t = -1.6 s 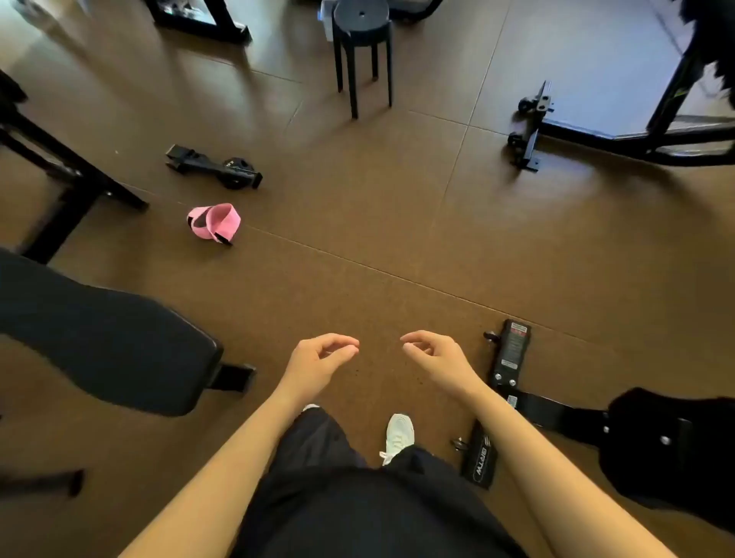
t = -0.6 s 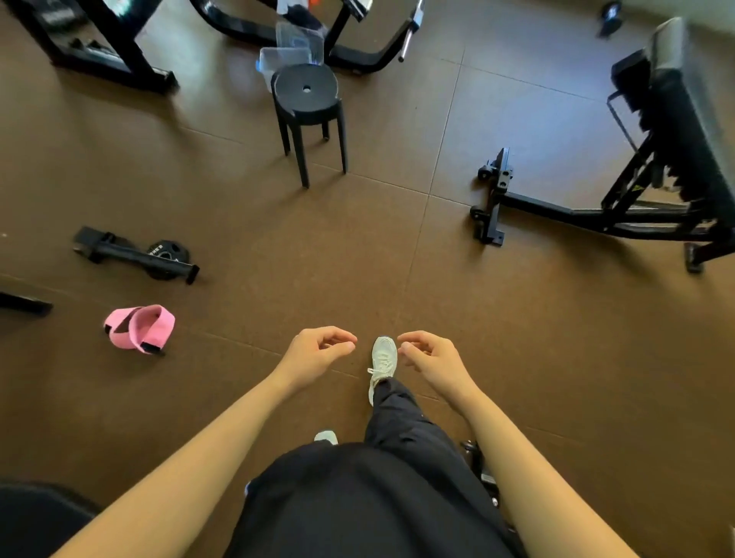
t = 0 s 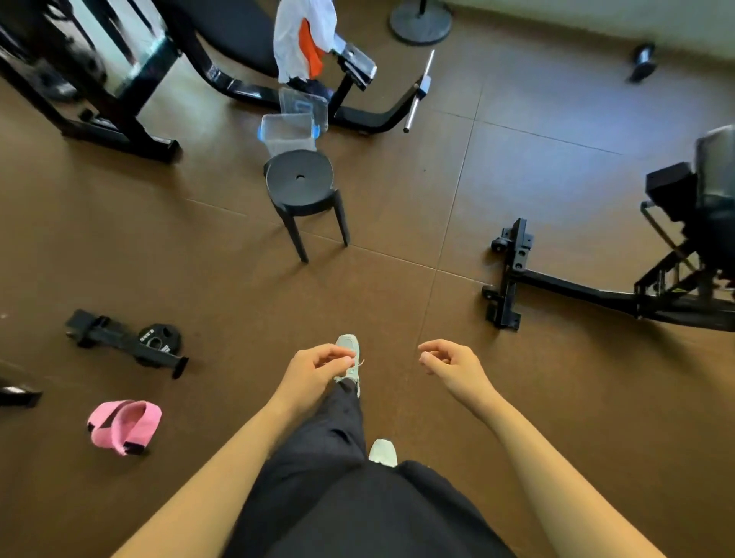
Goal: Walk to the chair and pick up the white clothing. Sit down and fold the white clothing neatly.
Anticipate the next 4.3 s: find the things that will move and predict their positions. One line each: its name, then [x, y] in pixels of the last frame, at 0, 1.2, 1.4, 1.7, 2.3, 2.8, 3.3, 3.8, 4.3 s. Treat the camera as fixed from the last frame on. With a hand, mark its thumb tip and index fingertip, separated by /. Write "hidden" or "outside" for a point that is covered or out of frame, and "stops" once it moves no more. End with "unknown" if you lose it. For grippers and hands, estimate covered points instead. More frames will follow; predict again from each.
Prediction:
white garment: [299, 30] [299, 30] [299, 30] [299, 30] [310, 60] [315, 68] [299, 44] [283, 55] [258, 96]
left hand: [347, 363]/[355, 359] [371, 47]/[377, 46] [367, 29]/[372, 26] outside outside outside outside outside outside
right hand: [423, 356]/[416, 353] [427, 46]/[422, 51] [410, 26]/[405, 28] outside outside outside outside outside outside

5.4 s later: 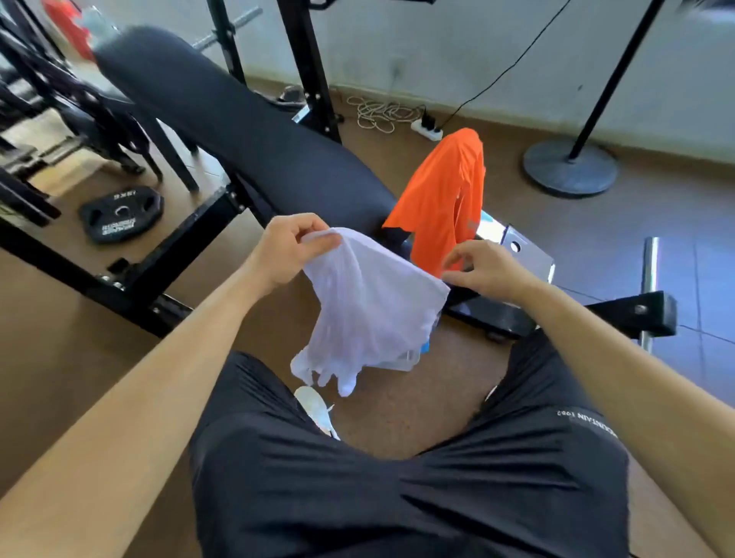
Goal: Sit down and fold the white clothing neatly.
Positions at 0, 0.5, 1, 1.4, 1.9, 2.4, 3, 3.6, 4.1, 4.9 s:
white garment: [365, 308] [373, 325] [419, 230] [432, 200] [485, 176] [527, 207] [483, 246] [428, 234] [388, 203] [368, 267]
left hand: [337, 237]/[330, 248] [339, 219]/[325, 231] [358, 283]/[350, 283] [356, 280]/[356, 280] [408, 276]/[403, 257] [491, 264]/[484, 243] [394, 292]/[387, 301] [309, 199]/[312, 200] [251, 124]/[239, 112] [209, 201]/[217, 194]
right hand: [441, 277]/[443, 273] [321, 226]/[351, 231] [453, 32]/[463, 39] outside/[518, 5] outside/[526, 6] outside [608, 81]/[617, 78] [582, 151]/[565, 156] [574, 118]/[554, 120] [518, 157]/[520, 166]

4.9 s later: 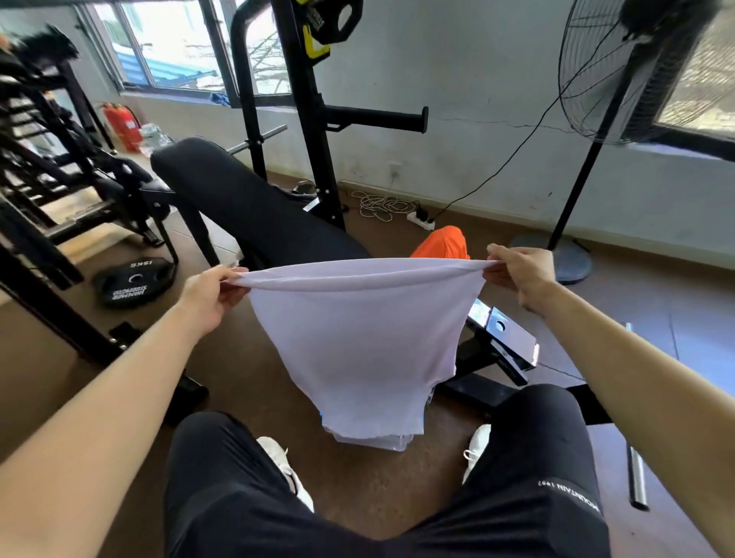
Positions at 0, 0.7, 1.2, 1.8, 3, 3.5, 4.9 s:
white garment: [365, 339] [367, 364] [374, 359] [375, 375] [402, 368] [388, 370] [365, 354]
left hand: [235, 277]/[242, 272] [316, 297]/[321, 269] [378, 295]/[374, 279] [380, 318]/[376, 306] [387, 381]/[374, 370] [339, 359]/[326, 360] [338, 328]/[339, 331]
right hand: [489, 254]/[491, 261] [433, 296]/[420, 278] [390, 301]/[387, 293] [392, 314]/[387, 300] [424, 302]/[424, 301] [425, 312]/[426, 310] [430, 275]/[428, 271]

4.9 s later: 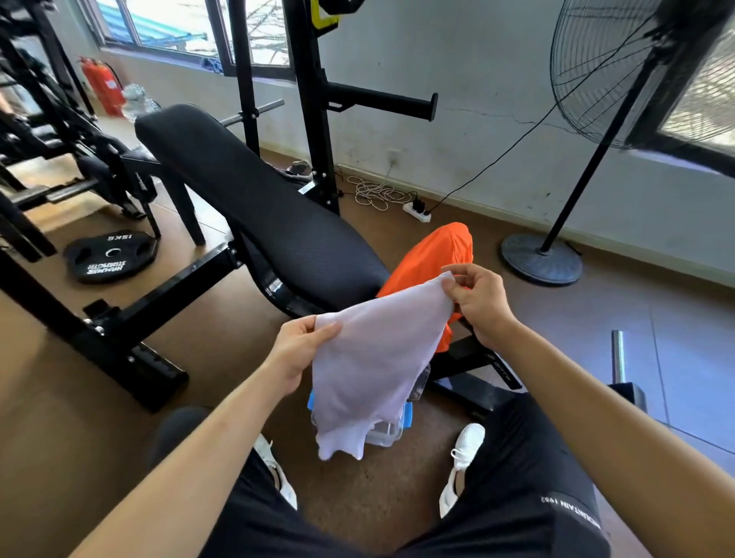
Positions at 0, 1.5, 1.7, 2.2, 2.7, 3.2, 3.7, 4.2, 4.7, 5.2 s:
white garment: [370, 357] [351, 331] [350, 343] [345, 330] [369, 336] [401, 323] [441, 318] [439, 339] [384, 336] [371, 340]
left hand: [343, 327]/[343, 330] [304, 269]/[299, 264] [298, 279]/[301, 269] [290, 260]/[280, 247] [295, 270]/[291, 258] [347, 344]/[342, 311] [415, 318]/[423, 322] [375, 305]/[380, 308] [345, 286]/[344, 271] [320, 297]/[326, 296]
right hand: [444, 275]/[442, 271] [407, 314]/[405, 323] [414, 301]/[408, 308] [386, 325]/[393, 302] [408, 283]/[406, 277] [418, 268]/[409, 265] [449, 250]/[442, 235] [483, 287]/[474, 269] [436, 299]/[430, 280] [419, 305]/[428, 310]

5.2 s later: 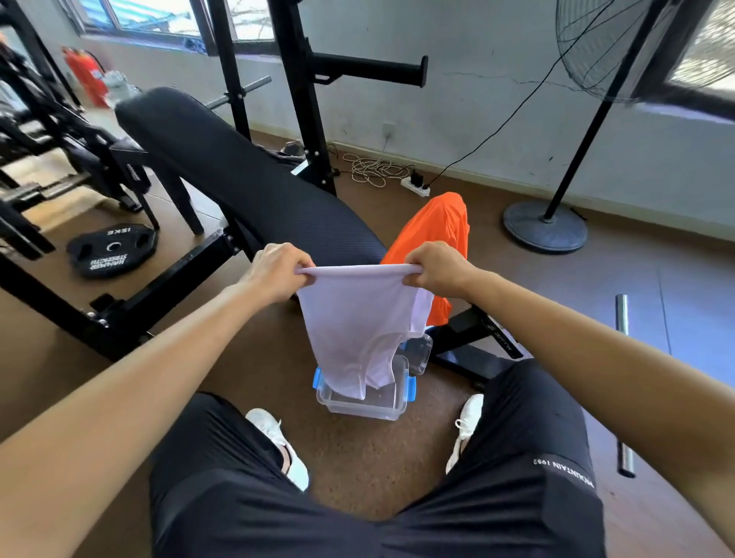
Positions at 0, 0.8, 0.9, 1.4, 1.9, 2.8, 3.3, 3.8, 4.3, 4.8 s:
white garment: [362, 316] [364, 306] [366, 306] [372, 347] [391, 342] [395, 368] [426, 327] [406, 362] [365, 399] [369, 388]
left hand: [308, 276]/[314, 274] [323, 260]/[320, 267] [333, 263]/[329, 271] [364, 278]/[382, 290] [374, 313]/[369, 310] [376, 345]/[382, 333] [400, 377]/[398, 364] [376, 372]/[379, 374] [361, 373]/[366, 386] [369, 375]/[368, 366]
right hand: [409, 278]/[418, 282] [397, 254]/[403, 266] [392, 255]/[397, 268] [370, 298]/[376, 291] [399, 296]/[392, 291] [406, 314]/[379, 316] [479, 270]/[454, 255] [482, 302]/[463, 286] [400, 376]/[381, 372] [365, 456]/[346, 448]

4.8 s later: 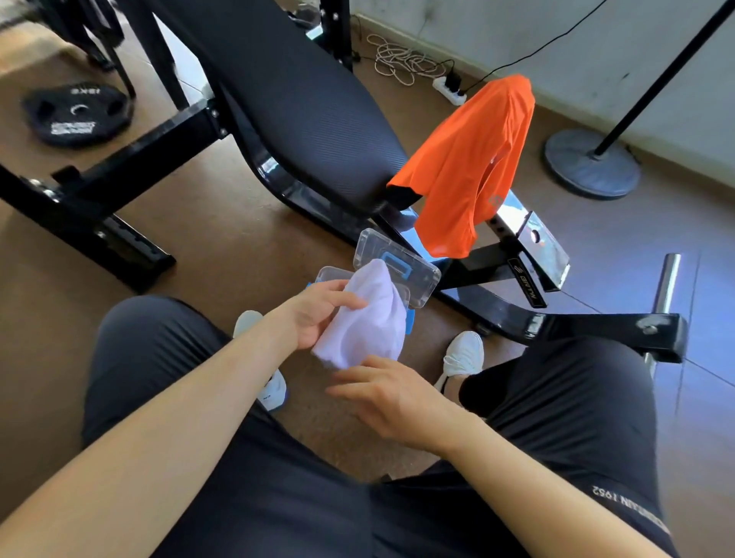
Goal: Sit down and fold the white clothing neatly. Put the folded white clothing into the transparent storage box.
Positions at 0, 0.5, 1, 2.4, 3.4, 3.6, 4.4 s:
white garment: [367, 320] [375, 336] [398, 313] [387, 323] [373, 331] [384, 326] [363, 298]
left hand: [370, 306]/[369, 294] [372, 313]/[389, 298] [372, 292]/[365, 271] [387, 306]/[393, 299] [378, 302]/[381, 283] [383, 300]/[384, 284] [364, 295]/[347, 269]
right hand: [352, 400]/[330, 388] [393, 304]/[394, 280] [426, 284]/[420, 283] [355, 339]/[393, 265] [388, 312]/[391, 303] [402, 300]/[398, 290] [360, 309]/[365, 279]

